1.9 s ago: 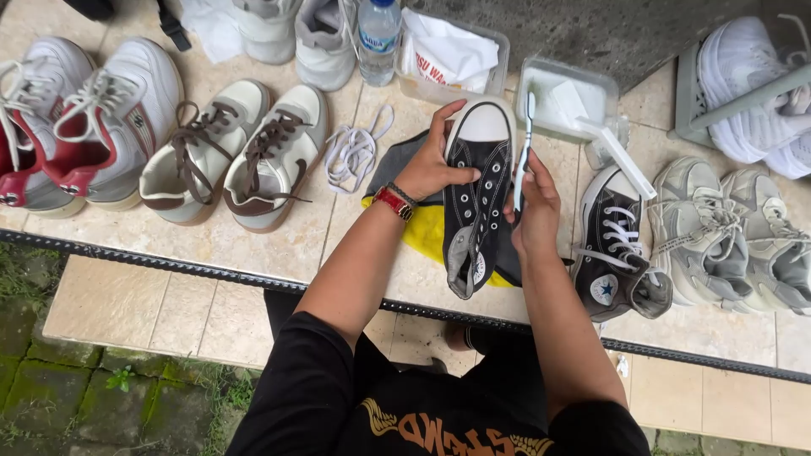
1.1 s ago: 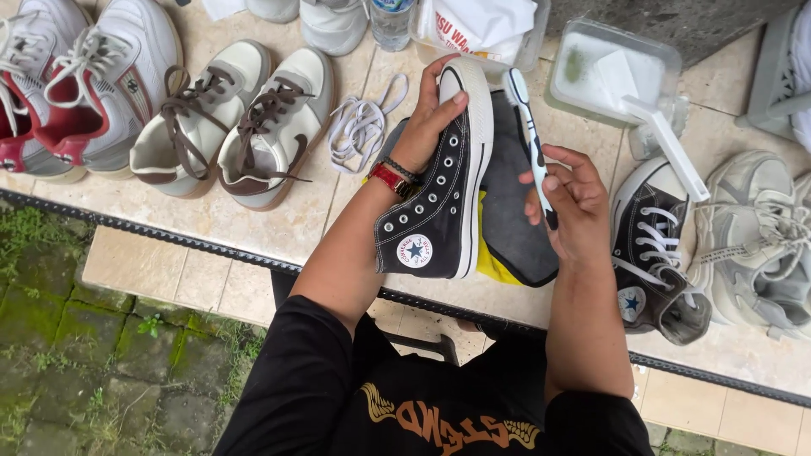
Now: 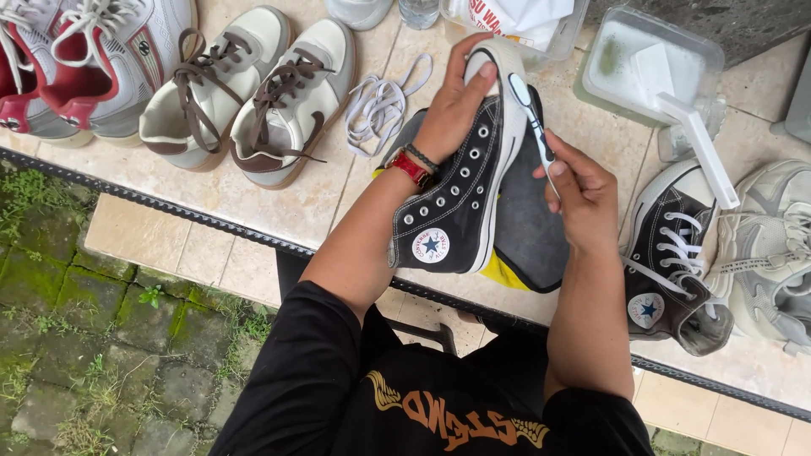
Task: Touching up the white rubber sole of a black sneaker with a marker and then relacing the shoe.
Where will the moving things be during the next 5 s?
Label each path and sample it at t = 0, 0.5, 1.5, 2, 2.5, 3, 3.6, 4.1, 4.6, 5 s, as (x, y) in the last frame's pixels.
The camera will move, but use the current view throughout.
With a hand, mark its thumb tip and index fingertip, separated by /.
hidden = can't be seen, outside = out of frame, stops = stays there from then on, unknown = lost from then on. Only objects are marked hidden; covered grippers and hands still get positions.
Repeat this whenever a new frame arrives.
unlaced black high-top sneaker: (470, 171) (465, 170) (427, 155) (423, 159) (423, 163) (432, 168) (419, 161) stops
white and dark blue toothbrush: (540, 137) (542, 140) (500, 185) (494, 191) (506, 164) (520, 156) (488, 226) (486, 205) (506, 171) (495, 192)
left hand: (489, 67)/(490, 37) (492, 67)/(495, 39) (407, 32)/(418, 15) (424, 41)/(442, 33) (441, 47)/(458, 43) (462, 51)/(477, 45) (444, 43)/(458, 39) (449, 52)/(461, 45) (460, 90)/(464, 48) (451, 60)/(457, 35)
right hand: (554, 164)/(552, 136) (558, 167)/(555, 138) (526, 202)/(511, 179) (519, 207)/(503, 186) (528, 186)/(518, 161) (537, 179)/(531, 152) (513, 233)/(490, 218) (511, 220)/(495, 197) (527, 192)/(518, 168) (521, 209)/(506, 188)

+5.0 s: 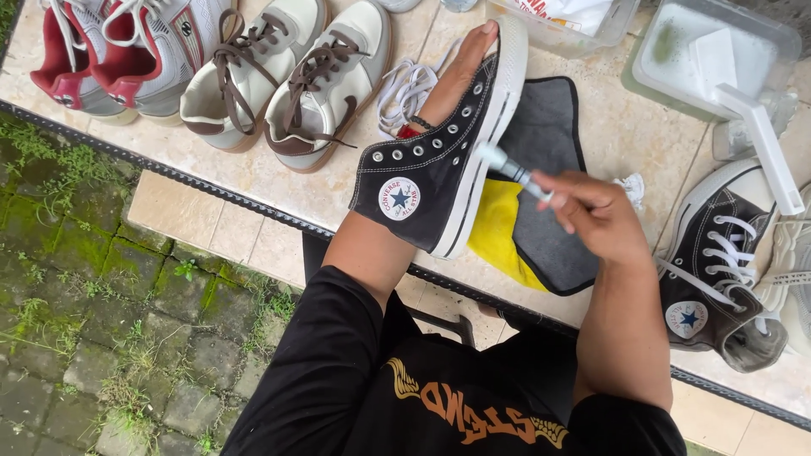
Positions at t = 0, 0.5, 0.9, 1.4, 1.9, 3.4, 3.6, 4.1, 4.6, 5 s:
unlaced black high-top sneaker: (454, 148) (452, 145) (451, 155) (461, 166) (465, 164) (483, 178) (484, 182) (490, 184) (469, 175) (468, 175)
white and dark blue toothbrush: (528, 182) (510, 223) (544, 160) (576, 137) (565, 151) (578, 129) (580, 125) (589, 119) (585, 128) (603, 106)
left hand: (490, 42)/(498, 16) (485, 21)/(500, 22) (508, 37)/(513, 47) (530, 49)/(540, 39) (521, 44)/(523, 31) (530, 58)/(539, 56) (527, 60)/(540, 60) (541, 72)/(547, 74) (522, 50)/(537, 44) (525, 50)/(540, 47)
right hand: (555, 201)/(541, 178) (540, 232)/(518, 216) (568, 180)/(557, 156) (599, 162)/(592, 135) (584, 175)/(581, 149) (595, 158)/(595, 132) (594, 153)/(595, 125) (599, 148)/(604, 119) (597, 161)/(598, 130) (604, 141)/(613, 109)

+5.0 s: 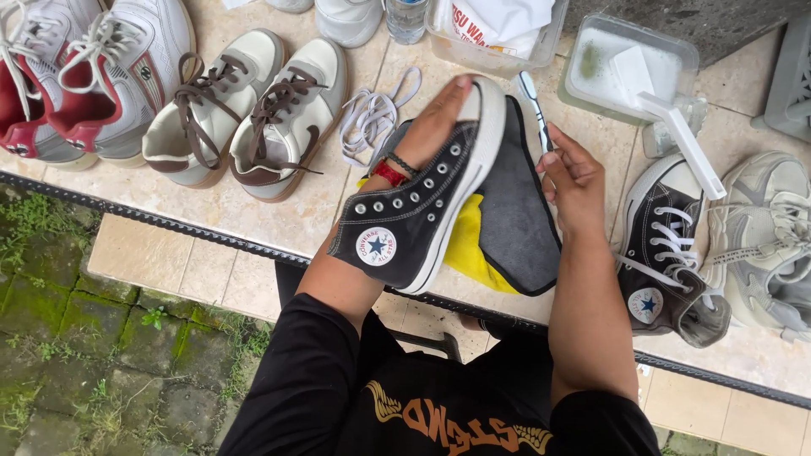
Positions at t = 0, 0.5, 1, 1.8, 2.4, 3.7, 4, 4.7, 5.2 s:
unlaced black high-top sneaker: (428, 196) (431, 200) (440, 209) (445, 210) (450, 213) (448, 214) (450, 214) (450, 216) (444, 208)
white and dark blue toothbrush: (541, 124) (540, 106) (575, 56) (530, 61) (554, 81) (546, 62) (543, 60) (553, 119) (545, 76)
grey and yellow cloth: (507, 209) (503, 215) (492, 192) (478, 195) (485, 202) (502, 200) (509, 209) (492, 212) (488, 205)
left hand: (463, 81)/(480, 76) (452, 84)/(474, 88) (468, 95)/(480, 93) (465, 101)/(478, 98) (477, 104)/(486, 113) (481, 106)/(489, 112) (481, 104)/(489, 111) (481, 104)/(489, 114) (474, 95)/(483, 102)
right hand: (546, 155)/(551, 126) (502, 149)/(532, 153) (512, 102)/(535, 111) (485, 98)/(488, 94) (505, 115)/(510, 113) (503, 111)/(512, 105) (509, 122)/(512, 110) (500, 163)/(508, 160) (499, 119)/(507, 115)

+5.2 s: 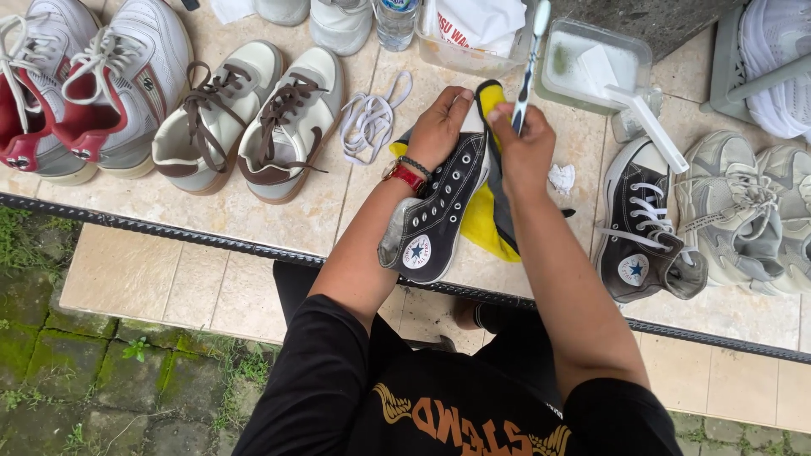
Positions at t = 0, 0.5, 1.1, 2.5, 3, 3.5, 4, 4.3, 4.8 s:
unlaced black high-top sneaker: (445, 198) (439, 200) (434, 190) (445, 185) (432, 183) stops
white and dark blue toothbrush: (530, 70) (516, 85) (524, 121) (502, 125) (473, 176) (496, 152) (461, 186) (465, 214) (467, 245)
grey and yellow cloth: (492, 184) (483, 188) (481, 197) (476, 194) (506, 222) (515, 234) (498, 225) (495, 237) (499, 246)
left hand: (468, 90)/(473, 98) (459, 89)/(468, 106) (448, 82)/(458, 97) (442, 81)/(450, 93) (430, 77)/(436, 106) (430, 77)/(447, 94) (430, 88)/(442, 102) (430, 82)/(440, 104) (428, 78)/(439, 103)
right hand: (491, 110)/(498, 106) (478, 130)/(496, 134) (479, 153)/(486, 160) (464, 163)/(472, 163) (451, 218)/(456, 217) (459, 186)/(461, 188) (449, 227)/(454, 223) (447, 253)/(453, 249) (444, 275)/(455, 270)

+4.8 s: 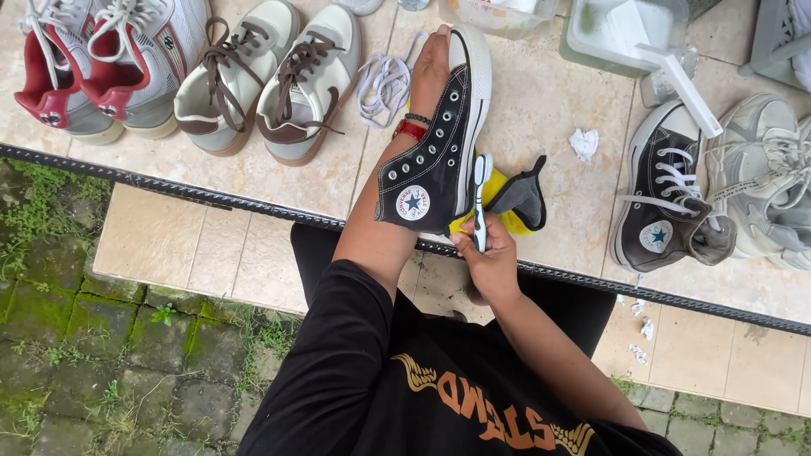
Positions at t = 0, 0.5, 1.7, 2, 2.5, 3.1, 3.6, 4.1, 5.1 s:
white and dark blue toothbrush: (479, 205) (481, 183) (479, 202) (492, 193) (616, 119) (488, 152) (488, 178) (573, 123) (499, 100)
grey and yellow cloth: (509, 196) (499, 190) (509, 201) (511, 200) (515, 160) (515, 160) (515, 160) (511, 157) (479, 166)
left hand: (443, 29)/(453, 57) (431, 24)/(448, 47) (442, 58)/(436, 24) (456, 57)/(435, 22) (459, 60)/(432, 21) (442, 22)/(462, 25) (435, 22)/(453, 22) (451, 21)/(456, 46) (447, 25)/(458, 43)
right hand: (454, 236)/(466, 231) (449, 218)/(459, 217) (455, 237)/(464, 238) (458, 223)/(472, 227) (608, 149)/(588, 163) (498, 176)/(494, 152) (495, 201)/(492, 178) (542, 156)/(550, 165) (485, 137)/(492, 135)

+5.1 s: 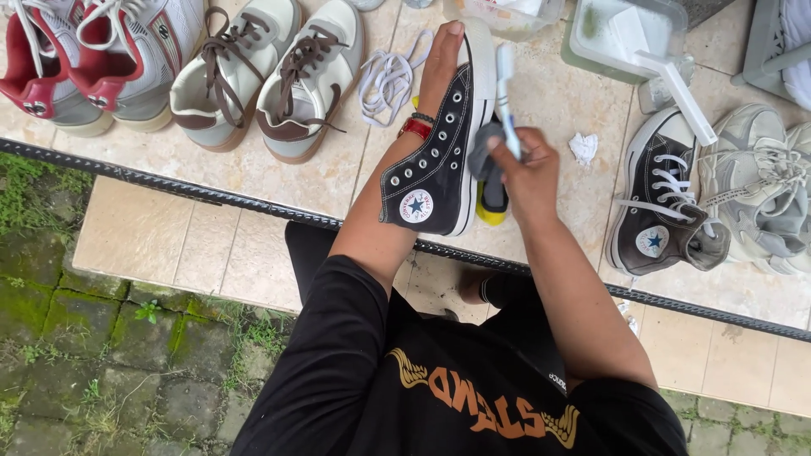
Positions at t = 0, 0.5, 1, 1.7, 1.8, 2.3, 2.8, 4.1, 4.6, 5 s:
unlaced black high-top sneaker: (447, 142) (445, 140) (434, 141) (435, 139) (427, 139) (456, 143) (488, 125) (484, 130) stops
white and dark blue toothbrush: (506, 104) (530, 121) (525, 159) (591, 141) (594, 133) (519, 165) (553, 141) (521, 210) (526, 201) (528, 219)
grey and yellow cloth: (488, 171) (497, 169) (523, 151) (529, 168) (525, 162) (553, 170) stops
left hand: (456, 25)/(465, 43) (452, 20)/(469, 42) (461, 38)/(461, 35) (465, 46)/(461, 31) (462, 33)/(462, 28) (459, 58)/(415, 23) (507, 87)/(468, 46) (513, 113)/(466, 44) stops
right hand: (490, 140)/(497, 138) (506, 171)/(513, 160) (494, 202)/(515, 176) (554, 174)/(562, 162) (547, 168)/(559, 157) (506, 208)/(505, 169) (520, 173)/(527, 158) (532, 233)/(529, 203) (535, 220)/(534, 191) (540, 239)/(536, 208)

